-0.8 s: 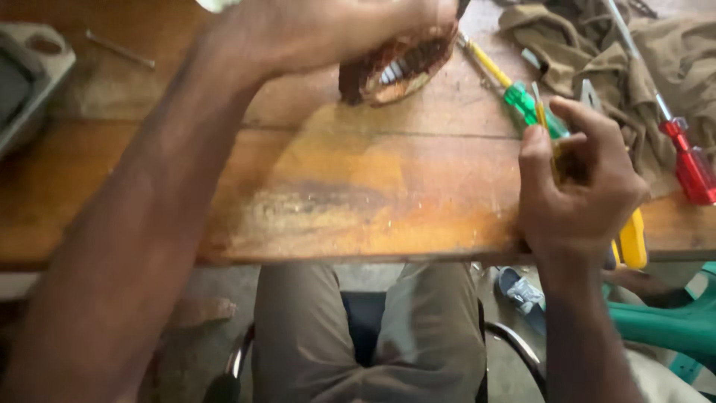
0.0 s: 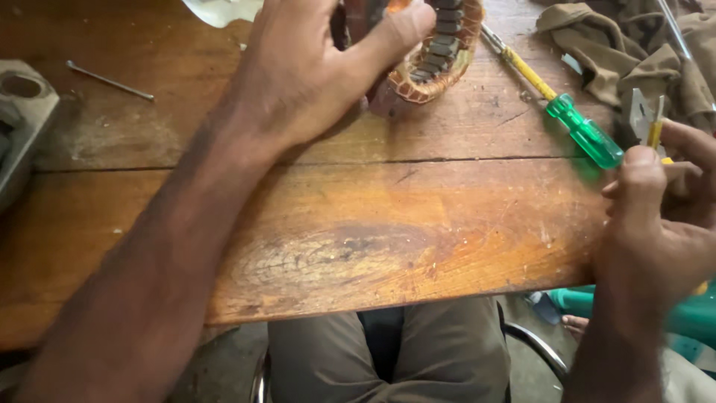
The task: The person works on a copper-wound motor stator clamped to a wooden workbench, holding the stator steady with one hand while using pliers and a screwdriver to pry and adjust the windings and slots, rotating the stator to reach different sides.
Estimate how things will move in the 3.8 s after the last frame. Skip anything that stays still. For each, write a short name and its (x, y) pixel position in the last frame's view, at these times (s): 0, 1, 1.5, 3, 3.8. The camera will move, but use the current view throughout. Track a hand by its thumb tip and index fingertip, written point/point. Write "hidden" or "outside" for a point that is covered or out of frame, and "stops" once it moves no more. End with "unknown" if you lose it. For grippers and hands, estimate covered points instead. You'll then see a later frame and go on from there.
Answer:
copper-wound motor stator: (425, 47) (386, 47) (353, 44) (444, 57) (453, 60)
small yellow screwdriver: (653, 140) (629, 144) (630, 145) (581, 179) (525, 153)
left hand: (418, 30)/(386, 25) (351, 58)/(364, 19) (315, 78)/(336, 4) (454, 121)/outside (476, 127)/outside
right hand: (635, 160)/(656, 140) (619, 161)/(642, 141) (624, 156)/(642, 132) (561, 166)/(578, 149) (488, 133)/(493, 105)

